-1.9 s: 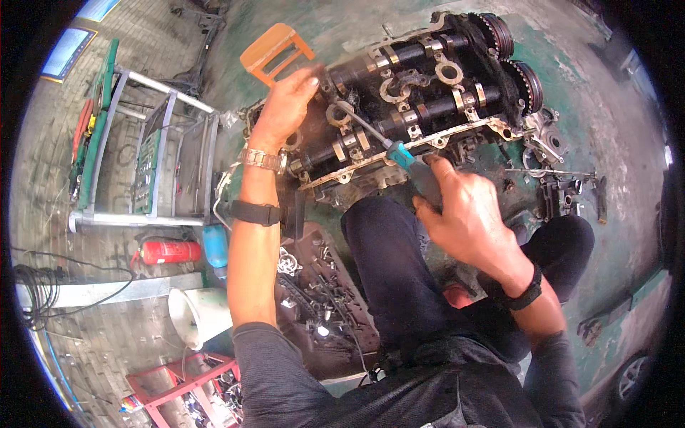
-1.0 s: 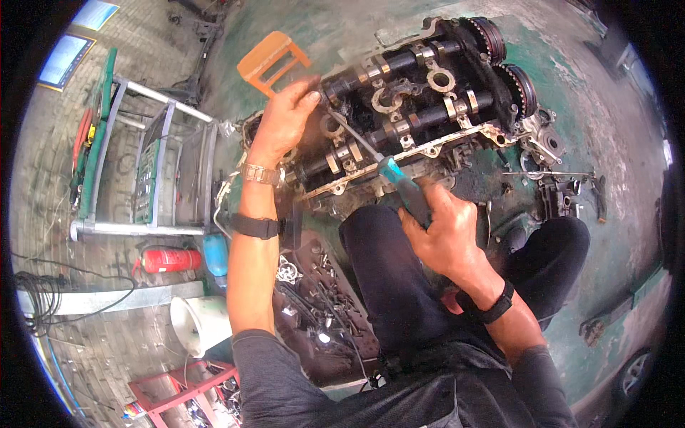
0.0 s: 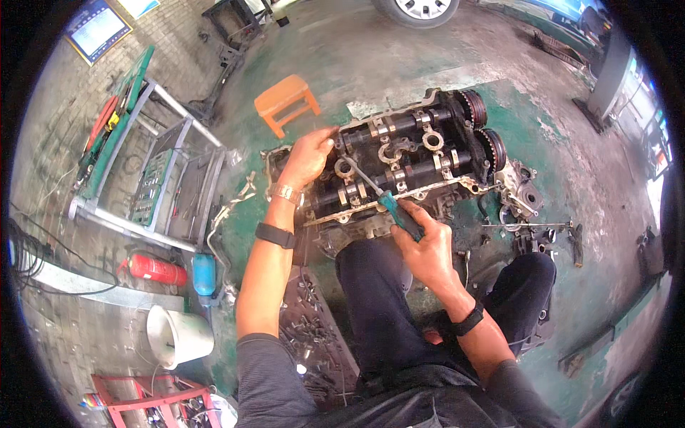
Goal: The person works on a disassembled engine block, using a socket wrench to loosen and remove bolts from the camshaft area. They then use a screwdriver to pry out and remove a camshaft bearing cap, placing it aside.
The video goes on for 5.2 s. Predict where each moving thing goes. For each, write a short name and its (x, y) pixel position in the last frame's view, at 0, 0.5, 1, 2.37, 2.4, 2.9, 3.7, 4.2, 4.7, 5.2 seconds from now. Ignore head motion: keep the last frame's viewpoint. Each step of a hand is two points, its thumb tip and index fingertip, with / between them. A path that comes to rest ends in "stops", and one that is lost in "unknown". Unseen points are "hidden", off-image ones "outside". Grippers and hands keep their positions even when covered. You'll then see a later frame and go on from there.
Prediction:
teal and black screwdriver: (385, 199) (388, 173) (390, 198) (385, 200) (385, 201) (388, 192) (389, 198) (390, 173) (427, 157) (394, 139)
left hand: (331, 143)/(333, 129) (330, 143)/(335, 128) (328, 145)/(334, 130) (328, 146)/(333, 130) (328, 147)/(333, 130) (327, 148)/(333, 128) (327, 147)/(333, 127) (326, 146)/(333, 128) (332, 152)/(329, 133) (341, 161)/(332, 134)
right hand: (396, 228)/(403, 203) (412, 198)/(415, 173) (404, 227)/(411, 204) (399, 232)/(405, 209) (398, 232)/(404, 209) (403, 220)/(409, 196) (402, 227)/(409, 204) (412, 199)/(417, 178) (446, 181)/(452, 157) (411, 157)/(416, 136)

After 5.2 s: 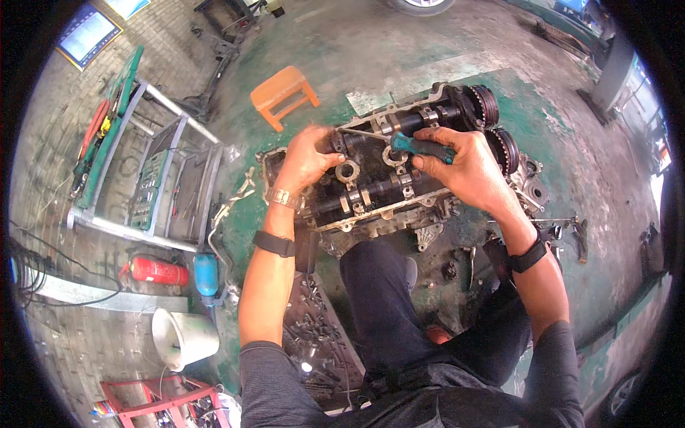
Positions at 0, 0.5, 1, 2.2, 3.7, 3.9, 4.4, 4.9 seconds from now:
teal and black screwdriver: (399, 141) (426, 164) (405, 194) (400, 177) (414, 103) (413, 105) (412, 101) (407, 98)
right hand: (418, 161)/(423, 137) (451, 186)/(450, 162) (424, 220)/(428, 197) (424, 198)/(427, 178) (440, 104)/(426, 88) (438, 108)/(423, 88) (439, 107)/(437, 91) (430, 102)/(435, 84)

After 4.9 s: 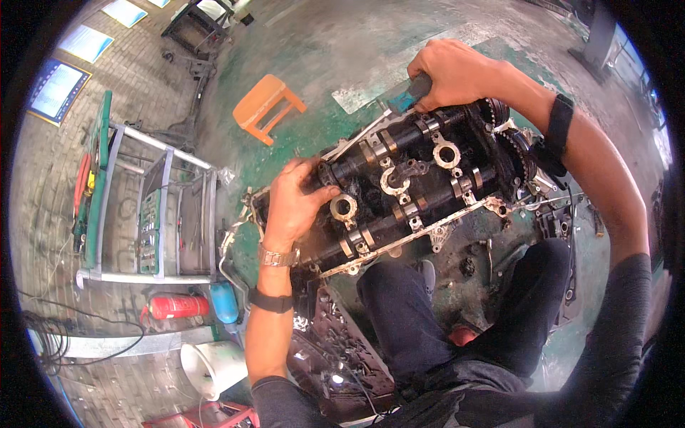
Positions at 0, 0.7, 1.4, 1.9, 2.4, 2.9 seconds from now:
teal and black screwdriver: (398, 104) (424, 135) (414, 188) (442, 210) (418, 231) (396, 251)
left hand: (335, 195)/(320, 163) (306, 168)/(301, 144) (284, 172)/(288, 160) (308, 173)/(312, 155) (322, 186)/(319, 156) (323, 183)/(327, 151)
right hand: (426, 105)/(428, 81) (458, 168)/(458, 135) (453, 187)/(434, 158) (465, 235)/(460, 203) (433, 261)/(438, 226) (412, 286)/(406, 253)

